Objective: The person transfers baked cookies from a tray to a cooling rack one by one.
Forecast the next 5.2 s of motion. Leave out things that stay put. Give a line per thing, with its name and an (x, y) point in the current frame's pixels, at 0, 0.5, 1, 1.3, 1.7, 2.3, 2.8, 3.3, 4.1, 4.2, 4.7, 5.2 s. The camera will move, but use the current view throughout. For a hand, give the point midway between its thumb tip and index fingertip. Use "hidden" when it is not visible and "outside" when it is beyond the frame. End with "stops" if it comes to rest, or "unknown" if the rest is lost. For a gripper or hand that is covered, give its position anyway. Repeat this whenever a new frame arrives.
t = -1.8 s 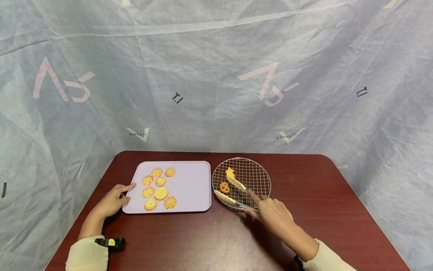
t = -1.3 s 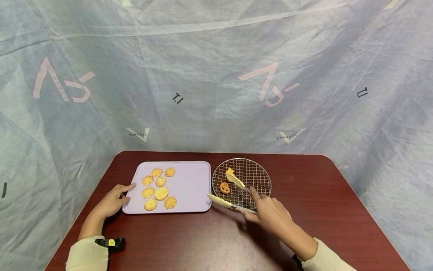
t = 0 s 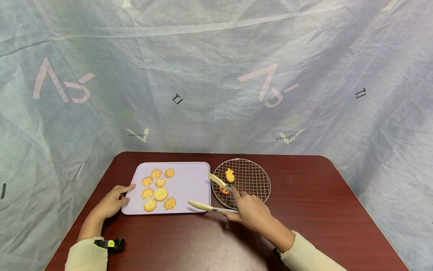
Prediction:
metal tongs with pale yellow tips: (223, 201) (213, 200) (205, 200) (202, 200) (198, 200) (196, 201) (191, 203) (190, 204) (194, 201) (196, 200) (199, 198) (205, 196)
golden swirl cookie: (170, 203) (170, 203) (170, 203) (170, 203) (167, 202) (169, 200) (169, 199) (170, 198) (175, 194) (175, 194) (179, 190) (185, 187)
right hand: (228, 200) (219, 200) (210, 201) (207, 200) (204, 201) (203, 201) (198, 205) (197, 206) (201, 203) (202, 202) (206, 200) (212, 199)

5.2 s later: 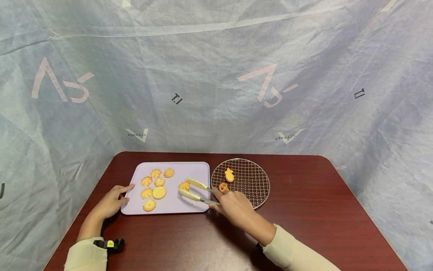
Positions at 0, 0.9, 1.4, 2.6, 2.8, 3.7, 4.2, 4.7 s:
metal tongs with pale yellow tips: (204, 196) (221, 191) (229, 188) (248, 182) (251, 181) (254, 179) (255, 179) (257, 177)
golden swirl cookie: (185, 187) (201, 180) (210, 177) (230, 169) (234, 168) (239, 170) stops
right hand: (212, 199) (228, 194) (236, 191) (254, 186) (258, 185) (261, 184) (260, 184) (263, 181)

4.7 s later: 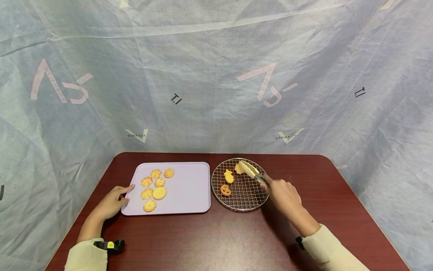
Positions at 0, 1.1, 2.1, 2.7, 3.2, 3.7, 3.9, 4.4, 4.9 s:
metal tongs with pale yellow tips: (257, 177) (252, 181) (248, 184) (240, 186) (232, 187) (224, 191) (220, 192) (212, 195) (203, 197)
golden swirl cookie: (239, 169) hidden (231, 177) stops
right hand: (263, 181) (259, 184) (254, 187) (247, 187) (238, 189) (229, 192) (227, 193) (218, 197) (209, 197)

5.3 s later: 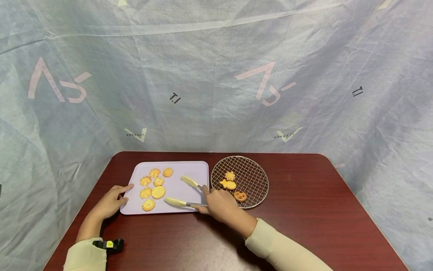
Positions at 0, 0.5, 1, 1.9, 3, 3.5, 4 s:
metal tongs with pale yellow tips: (194, 196) (184, 197) (179, 197) (185, 195) (206, 184) (216, 180) (226, 177)
flat round yellow cookie: (158, 192) (158, 192) (158, 191) (165, 187) (187, 174) (197, 169) (207, 165)
right hand: (200, 198) (191, 198) (186, 199) (192, 196) (214, 188) (223, 184) (232, 180)

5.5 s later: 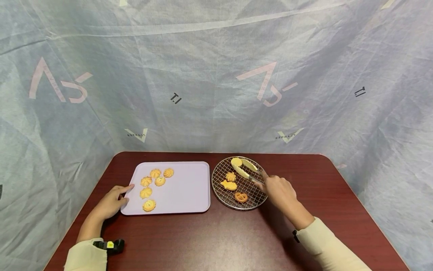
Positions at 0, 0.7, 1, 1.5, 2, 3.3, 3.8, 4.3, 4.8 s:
metal tongs with pale yellow tips: (254, 175) (256, 175) (252, 176) (238, 179) (226, 180) (200, 180) (192, 178) (187, 175) (182, 174)
right hand: (260, 180) (262, 178) (257, 179) (244, 180) (232, 182) (206, 184) (198, 181) (193, 179) (188, 179)

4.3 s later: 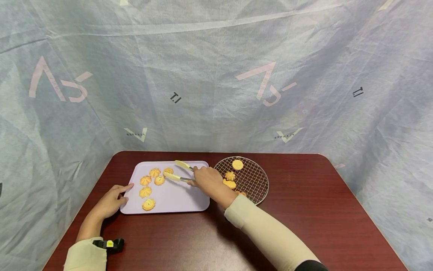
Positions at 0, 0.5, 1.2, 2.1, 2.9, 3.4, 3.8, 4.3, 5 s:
metal tongs with pale yellow tips: (186, 174) (181, 173) (181, 173) (191, 174) (199, 177) (204, 179) (210, 178) (217, 179) (230, 179)
golden swirl cookie: (168, 172) (168, 172) (169, 169) (179, 169) (186, 170) (191, 172) (195, 171) (202, 171) (215, 171)
right hand: (192, 178) (188, 178) (188, 177) (197, 178) (206, 181) (211, 183) (216, 183) (222, 184) (236, 183)

